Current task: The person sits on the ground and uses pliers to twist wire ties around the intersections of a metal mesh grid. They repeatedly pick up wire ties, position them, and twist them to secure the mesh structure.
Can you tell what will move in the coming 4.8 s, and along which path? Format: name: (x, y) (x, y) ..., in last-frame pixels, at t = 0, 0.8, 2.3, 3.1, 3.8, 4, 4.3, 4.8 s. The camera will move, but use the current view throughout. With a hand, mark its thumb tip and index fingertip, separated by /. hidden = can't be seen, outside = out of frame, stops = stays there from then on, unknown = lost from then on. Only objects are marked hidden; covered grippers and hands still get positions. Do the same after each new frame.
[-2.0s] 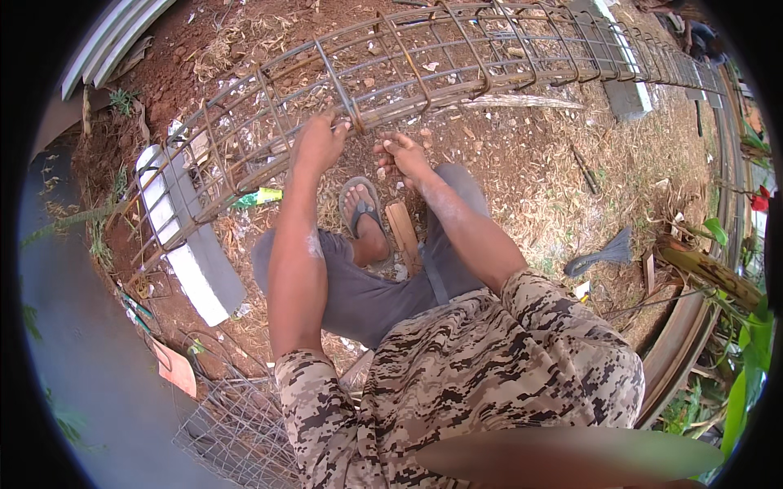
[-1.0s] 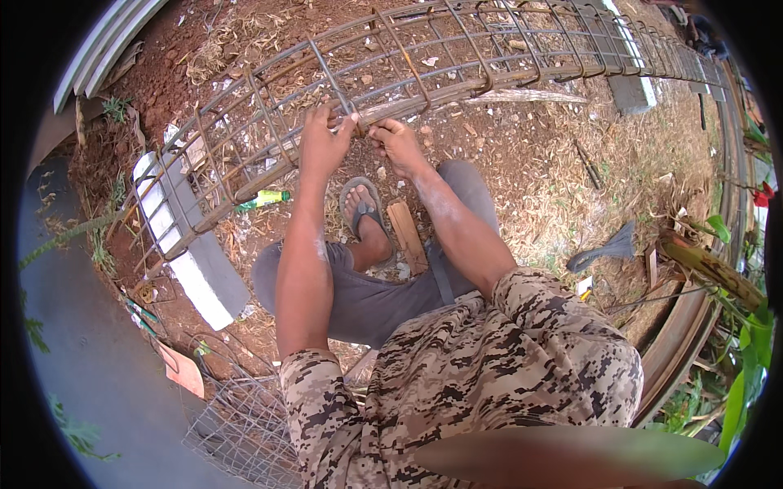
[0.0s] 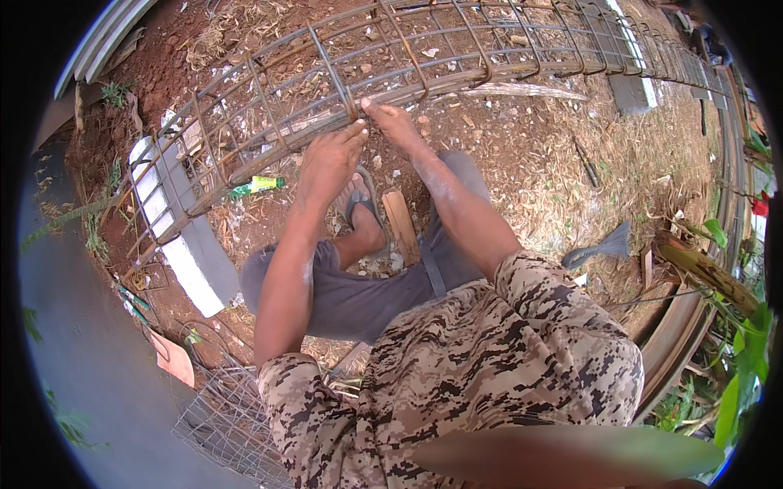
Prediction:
thin tie wire: (363, 115) (359, 113) (345, 122) (345, 127) (345, 152) (343, 149) (340, 145) (334, 138)
left hand: (359, 146)/(364, 132) (352, 107)/(349, 108) (341, 117)/(334, 127) (329, 105)/(332, 108) (336, 121)/(318, 103) (347, 130)/(320, 114) (347, 115)/(321, 116) (358, 129)/(363, 134)
right hand: (364, 108)/(363, 115) (361, 112)/(359, 124) (348, 126)/(358, 123) (351, 133)/(357, 137) (354, 176)/(356, 170) (314, 160)/(326, 154) (298, 123)/(310, 118) (289, 132)/(305, 125)

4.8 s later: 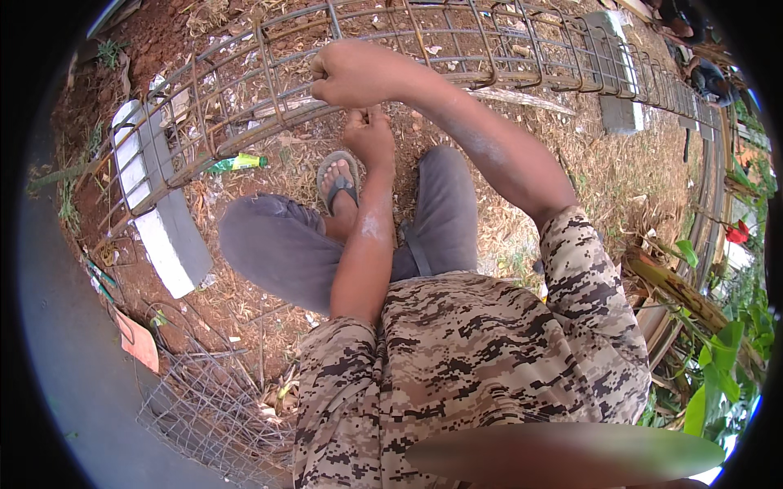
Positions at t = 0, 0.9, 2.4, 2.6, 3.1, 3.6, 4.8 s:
long metal pliers with yellow bands: (573, 168) (573, 168) (573, 168) (569, 157) (570, 193) (611, 277) (471, 115)
thin tie wire: (355, 108) (346, 97) hidden hidden hidden hidden (447, 176)
left hand: (374, 105)/(378, 111) (372, 108)/(374, 114) (306, 104)/(302, 122) (303, 107)/(294, 127) (310, 108)/(294, 128) (332, 80)/(320, 98) (413, 59)/(408, 70)
right hand: (318, 90)/(335, 87) (293, 72)/(308, 74) (551, 190)/(550, 192) (565, 188)/(567, 182) (554, 211)/(562, 219) (625, 285)/(622, 285) (472, 115)/(463, 110)

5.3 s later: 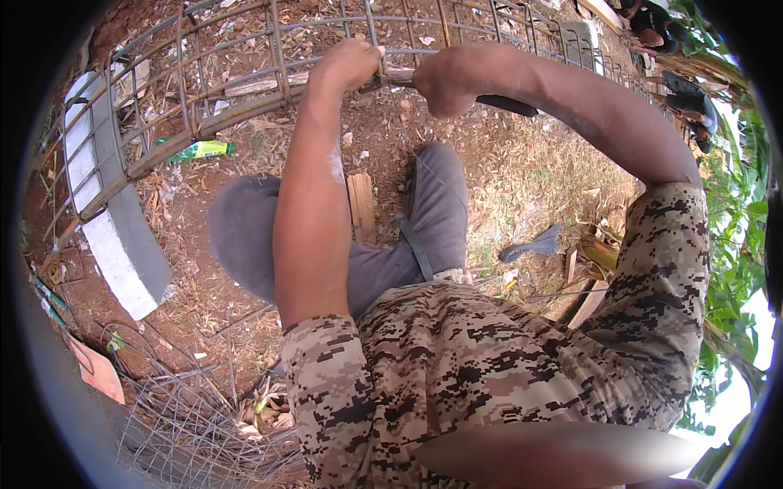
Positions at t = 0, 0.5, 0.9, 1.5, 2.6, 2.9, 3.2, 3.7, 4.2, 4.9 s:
long metal pliers with yellow bands: (455, 92) (457, 114) (412, 130) (395, 154) (383, 153) (385, 149) (386, 155) (383, 153) (370, 163) (392, 161)
left hand: (384, 45)/(365, 63) (389, 52)/(374, 65) (384, 78)/(365, 88) (365, 65)/(340, 94) (371, 99)/(373, 114) (374, 106)/(375, 117) (370, 100)/(387, 108) (368, 102)/(391, 112) (364, 109)/(376, 118) (373, 112)/(384, 132)
right hand: (446, 100)/(448, 98) (437, 129)/(447, 116) (411, 142)/(415, 133) (410, 150)/(403, 183) (388, 179)/(395, 157) (399, 171)/(388, 176) (414, 165)/(388, 179) (412, 155)/(379, 159) (395, 164)/(373, 183) (400, 201)/(421, 161)

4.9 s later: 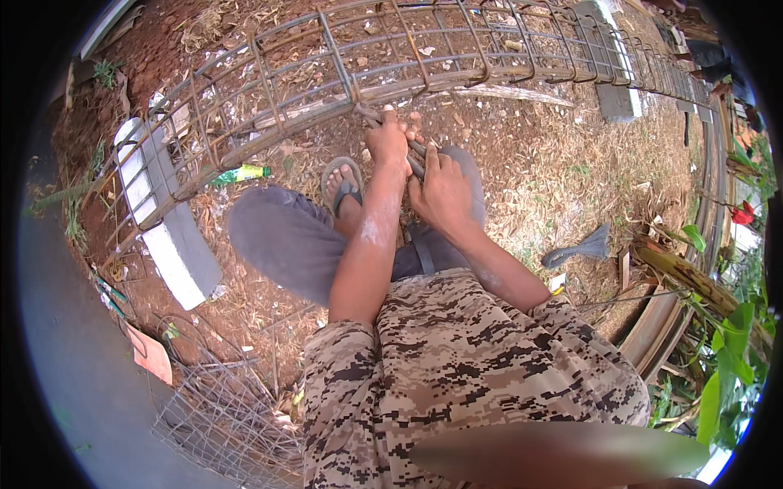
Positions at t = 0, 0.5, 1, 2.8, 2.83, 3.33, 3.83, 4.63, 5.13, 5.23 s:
long metal pliers with yellow bands: (407, 145) (407, 147) (412, 156) (402, 168) stops
thin tie wire: hidden hidden hidden (424, 134) (420, 130) (394, 85) (391, 82) (398, 102) (389, 98) (388, 97)
left hand: (387, 104)/(398, 121) (389, 107)/(401, 125) (404, 110)/(403, 126) (416, 119)/(403, 121) (408, 112)/(395, 111) (397, 59)/(386, 56) (396, 45)/(388, 47) (383, 130)/(389, 108) (388, 88)/(379, 84) (380, 74)/(382, 80)
right hand: (417, 181)/(434, 143) (416, 180)/(422, 172) (418, 181)/(431, 177) (435, 157)/(424, 154) (436, 155)/(424, 151) (404, 103)/(392, 110) (393, 103)/(392, 109) (394, 91)/(391, 98) (392, 98)/(388, 101) (393, 100)/(389, 102)

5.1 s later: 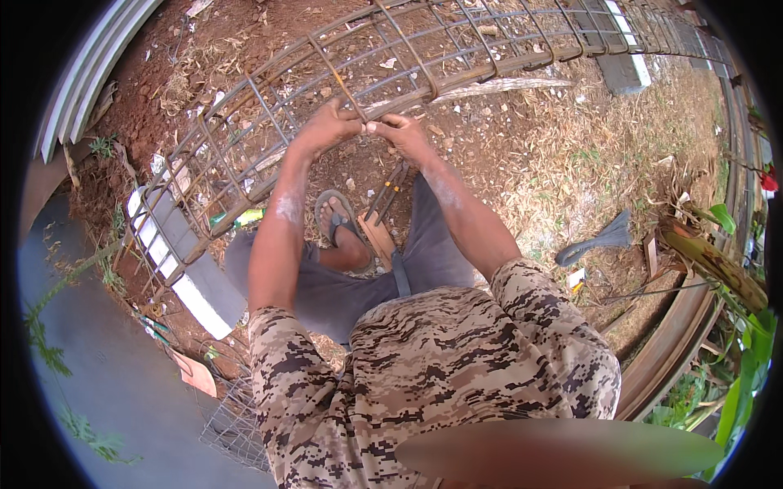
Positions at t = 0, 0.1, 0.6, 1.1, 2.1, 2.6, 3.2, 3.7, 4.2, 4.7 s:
long metal pliers with yellow bands: (390, 189) (390, 189) (390, 189) (390, 189) (390, 189) (390, 189) (390, 189) (390, 189) (404, 178) (443, 153)
thin tie wire: (366, 125) (366, 121) (363, 127) (369, 128) (362, 120) (359, 115) (371, 138) (367, 178) (363, 217) (368, 215)
left hand: (360, 116)/(355, 111) (350, 105)/(356, 107) (358, 114)/(359, 118) (350, 115)/(348, 114) (385, 126)/(388, 122) (385, 127)/(389, 135) (366, 125)/(383, 129) (315, 143)/(333, 160) (374, 142)/(369, 153) (376, 127)/(385, 131)
right hand: (368, 125)/(369, 125) (369, 127)/(369, 127) (369, 144)/(374, 138) (386, 141)/(380, 132) (337, 157)/(349, 153) (405, 50)/(395, 61) (449, 108)/(442, 103) (385, 169)/(370, 170) (400, 177)/(404, 171) (448, 173)/(437, 158)

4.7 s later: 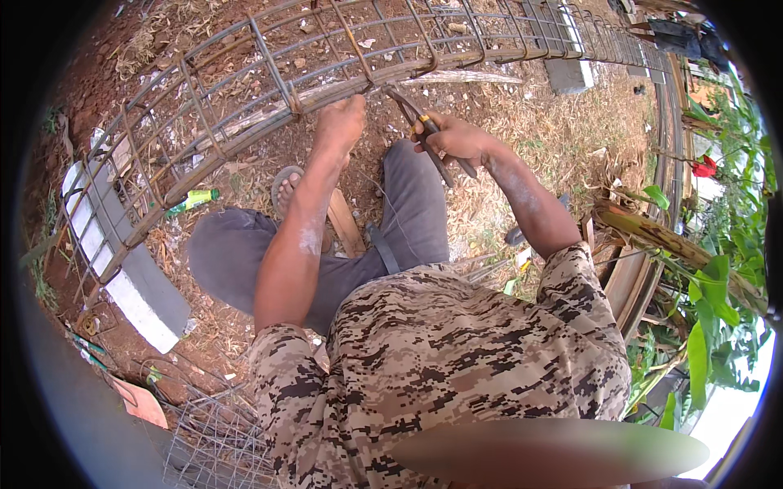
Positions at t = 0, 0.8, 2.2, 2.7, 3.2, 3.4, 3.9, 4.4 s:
long metal pliers with yellow bands: (423, 127) (424, 114) (442, 57) (432, 122) (430, 129) (434, 115) (439, 103) (414, 128)
thin tie wire: (377, 171) (370, 164) (519, 203) (519, 203) (519, 203) (519, 203) hidden hidden
left hand: (359, 95)/(363, 103) (342, 85)/(390, 108) (414, 40)/(435, 45) (420, 82)/(429, 97) (423, 89)/(424, 103) (418, 84)/(429, 94) (423, 68)/(429, 86) (407, 88)/(414, 96)
right hand: (428, 147)/(415, 133) (430, 121)/(416, 124) (453, 42)/(470, 51) (446, 157)/(449, 159) (441, 150)/(455, 140) (448, 140)/(464, 143) (461, 104)/(452, 119) (416, 154)/(431, 166)

